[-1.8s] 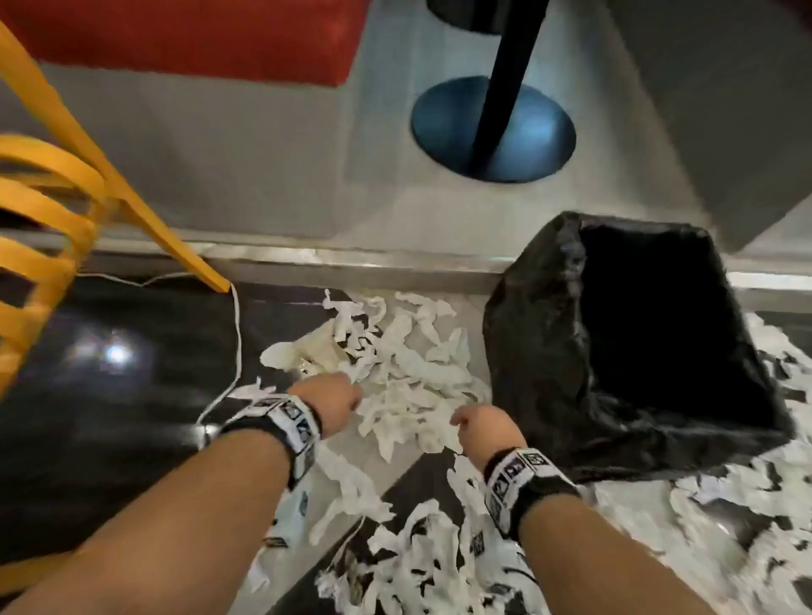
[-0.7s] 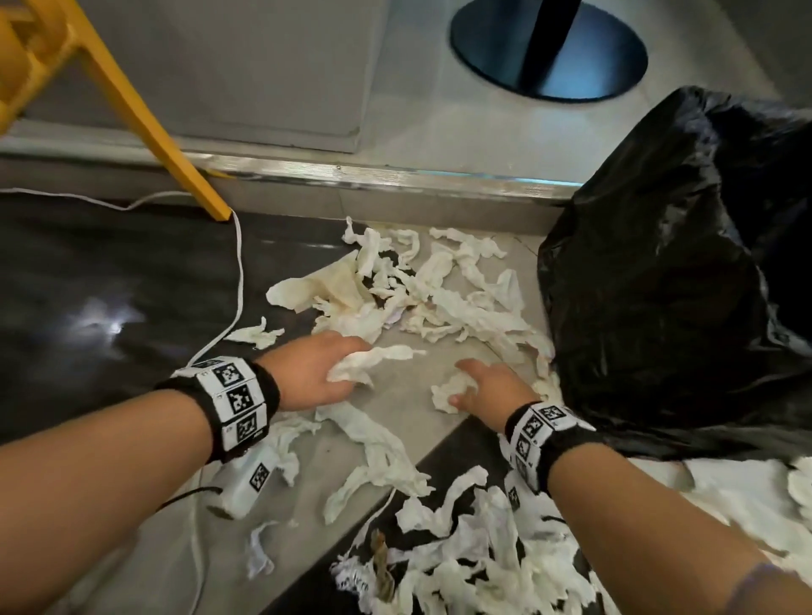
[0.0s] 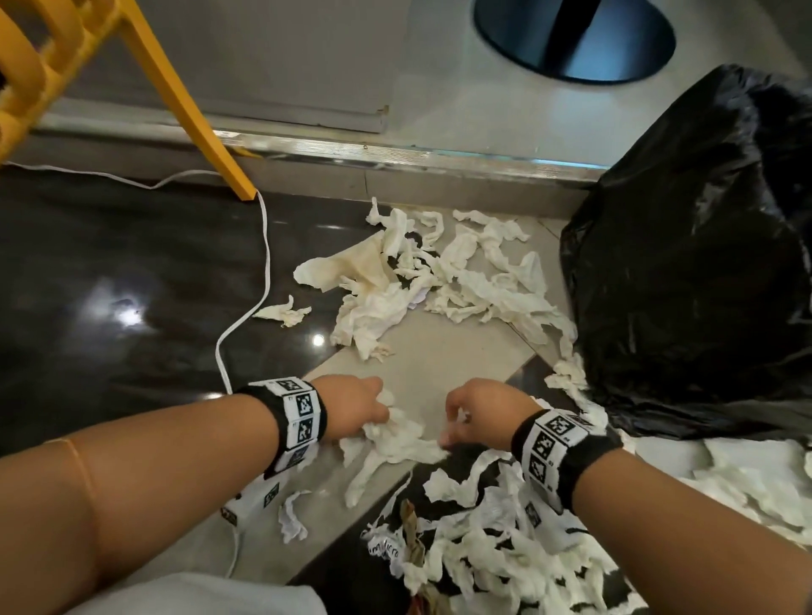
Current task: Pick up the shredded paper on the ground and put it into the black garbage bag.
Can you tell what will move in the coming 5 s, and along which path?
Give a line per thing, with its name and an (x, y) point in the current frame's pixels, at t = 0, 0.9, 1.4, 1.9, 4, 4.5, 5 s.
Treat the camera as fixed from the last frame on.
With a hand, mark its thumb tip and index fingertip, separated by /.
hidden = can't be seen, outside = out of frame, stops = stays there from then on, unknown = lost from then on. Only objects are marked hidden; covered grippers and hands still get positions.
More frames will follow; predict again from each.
bunch of white shredded paper: (384, 408) (322, 382) (333, 469) (315, 439) (337, 407) outside hidden
bunch of white shredded paper: (461, 416) (345, 493) (411, 416) (376, 533) hidden outside outside
left hand: (365, 435)/(367, 419) (345, 398)/(322, 381) (307, 487)/(337, 450) (307, 456)/(312, 435) (329, 414)/(326, 404) outside (746, 238)/(725, 219)
right hand: (437, 440)/(451, 420) (350, 503)/(369, 473) (403, 415)/(392, 406) (406, 580)/(373, 563) unknown

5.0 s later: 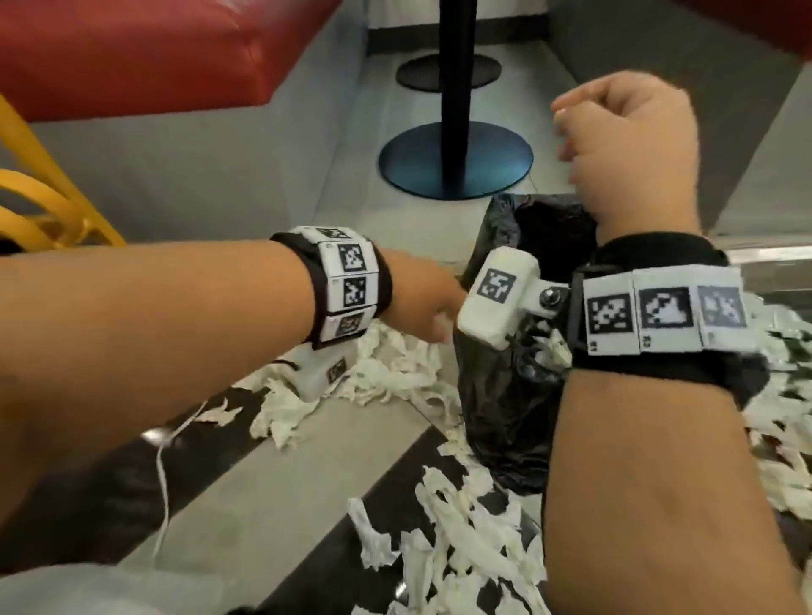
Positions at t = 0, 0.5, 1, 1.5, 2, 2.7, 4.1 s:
bunch of white and beige shredded paper: (285, 403) (290, 392) (306, 411) (261, 443) (261, 453) (286, 424) (275, 388)
bunch of white shredded paper: (391, 380) (391, 380) (376, 368) (384, 391) (383, 365) (390, 457) (367, 419)
left hand: (449, 326)/(453, 311) (266, 420)/(290, 401) (293, 432)/(285, 430) (243, 429)/(248, 404) (247, 435)/(234, 438) (264, 429)/(261, 426) (266, 391)/(261, 389)
right hand: (568, 106)/(546, 113) (367, 345)/(366, 347) (374, 370)/(365, 350) (369, 387)/(378, 362) (363, 370)/(369, 365) (393, 459)/(386, 442) (357, 422)/(340, 406)

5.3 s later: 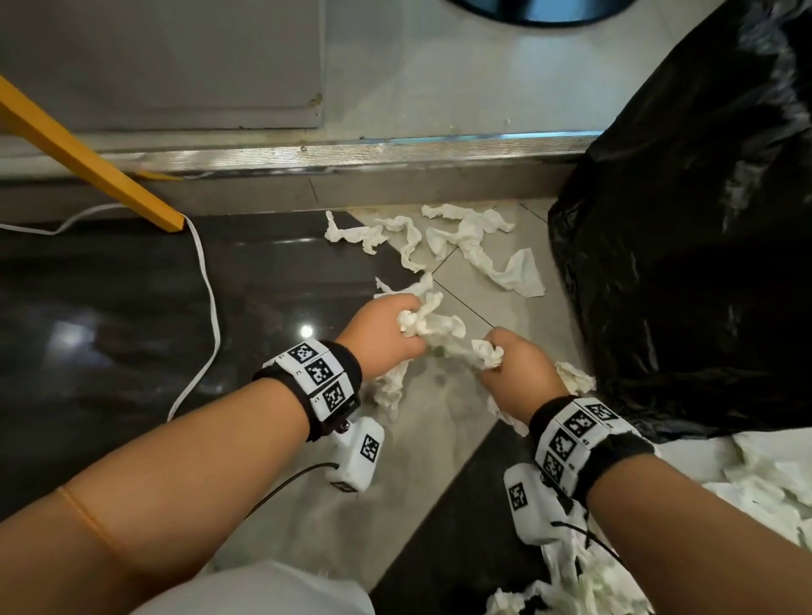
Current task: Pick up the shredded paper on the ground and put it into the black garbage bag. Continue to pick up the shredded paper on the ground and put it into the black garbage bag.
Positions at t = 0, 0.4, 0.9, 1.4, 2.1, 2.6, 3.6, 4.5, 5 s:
bunch of white and beige shredded paper: (416, 327) (402, 335) (363, 320) (392, 322) (428, 286) (378, 261) (334, 321) hidden hidden
bunch of white shredded paper: (485, 355) (478, 344) (456, 307) (487, 308) (510, 328) (492, 324) outside hidden hidden
twisted white paper strips: (447, 222) (447, 222) (447, 222) (447, 222) (447, 222) (447, 222) (447, 222) (447, 222) (423, 222)
left hand: (422, 339)/(425, 327) (403, 327)/(412, 306) (365, 314)/(358, 296) (384, 345)/(383, 326) (407, 298)/(416, 286) (369, 286)/(374, 249) (335, 342)/(330, 329) outside (158, 597)/(162, 575)
right hand: (484, 364)/(482, 359) (447, 356)/(462, 322) (481, 328)/(468, 271) (500, 331)/(503, 325) (492, 345)/(504, 327) (504, 339)/(481, 294) outside outside (461, 228)/(445, 209)

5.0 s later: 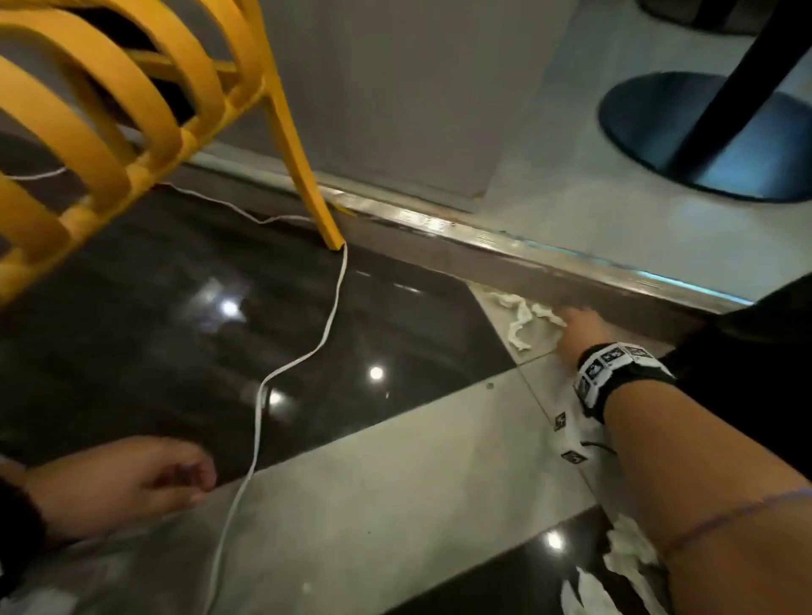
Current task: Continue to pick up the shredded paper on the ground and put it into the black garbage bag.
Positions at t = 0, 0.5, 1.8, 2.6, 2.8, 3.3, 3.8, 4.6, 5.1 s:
twisted white paper strips: (529, 317) (502, 308) hidden hidden hidden hidden hidden hidden hidden
bunch of white shredded paper: (646, 568) (646, 568) (646, 568) (602, 587) outside outside outside outside outside
left hand: (201, 508)/(208, 495) (100, 531)/(96, 530) (469, 488)/(469, 486) outside outside outside outside outside outside
right hand: (563, 334)/(554, 313) (494, 339)/(505, 323) outside outside/(613, 597) outside outside outside outside outside

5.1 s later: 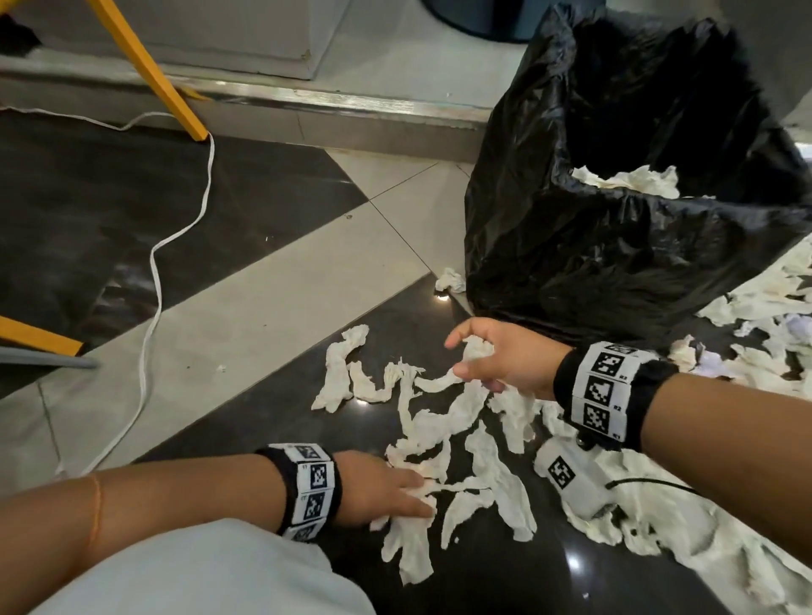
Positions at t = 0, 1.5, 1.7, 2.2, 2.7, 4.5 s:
bunch of white shredded paper: (476, 351) (469, 398) (477, 411) (492, 433) (437, 469) outside
bunch of white shredded paper: (409, 507) (352, 460) (347, 452) (365, 478) (358, 480) (289, 453)
left hand: (386, 511)/(423, 507) (345, 460)/(355, 458) (345, 450)/(345, 454) (355, 474)/(402, 461) (345, 485)/(371, 474) (264, 461)/(265, 448)
right hand: (451, 371)/(449, 354) (464, 383)/(453, 385) (437, 399)/(465, 406) (486, 450)/(475, 453) (482, 476)/(444, 481) (731, 12)/(732, 2)

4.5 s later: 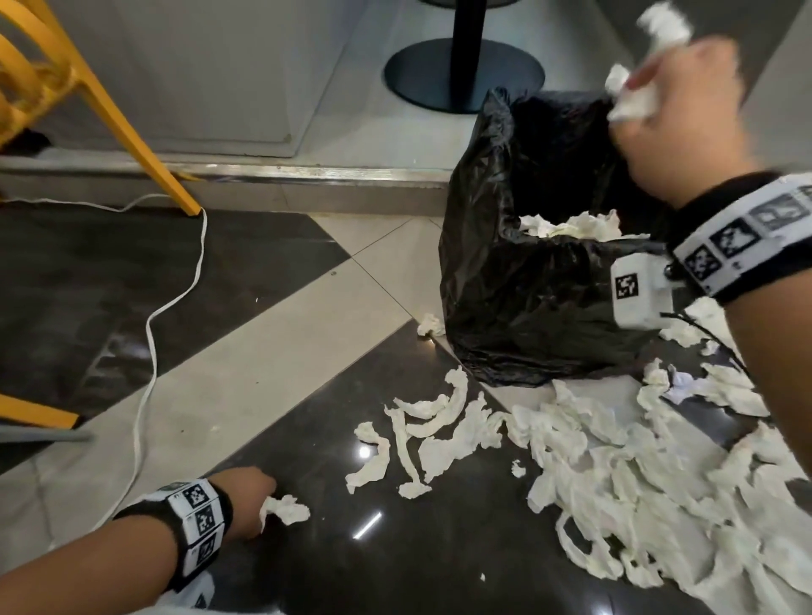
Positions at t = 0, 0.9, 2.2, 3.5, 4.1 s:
bunch of white shredded paper: (284, 510) (590, 217) stops
bunch of white shredded paper: (454, 429) (454, 429) (441, 444) (449, 479) (444, 490)
small bunch of white paper strips: (383, 457) (383, 457) (383, 457) (310, 476) (388, 425)
left hand: (258, 519)/(259, 505) (584, 220)/(594, 176) (315, 496)/(327, 483) (308, 499)/(312, 503) (395, 456)/(394, 445)
right hand: (617, 98)/(620, 90) (664, 184)/(645, 187) (445, 435)/(454, 437) (447, 449)/(442, 446) (462, 487)/(459, 458)

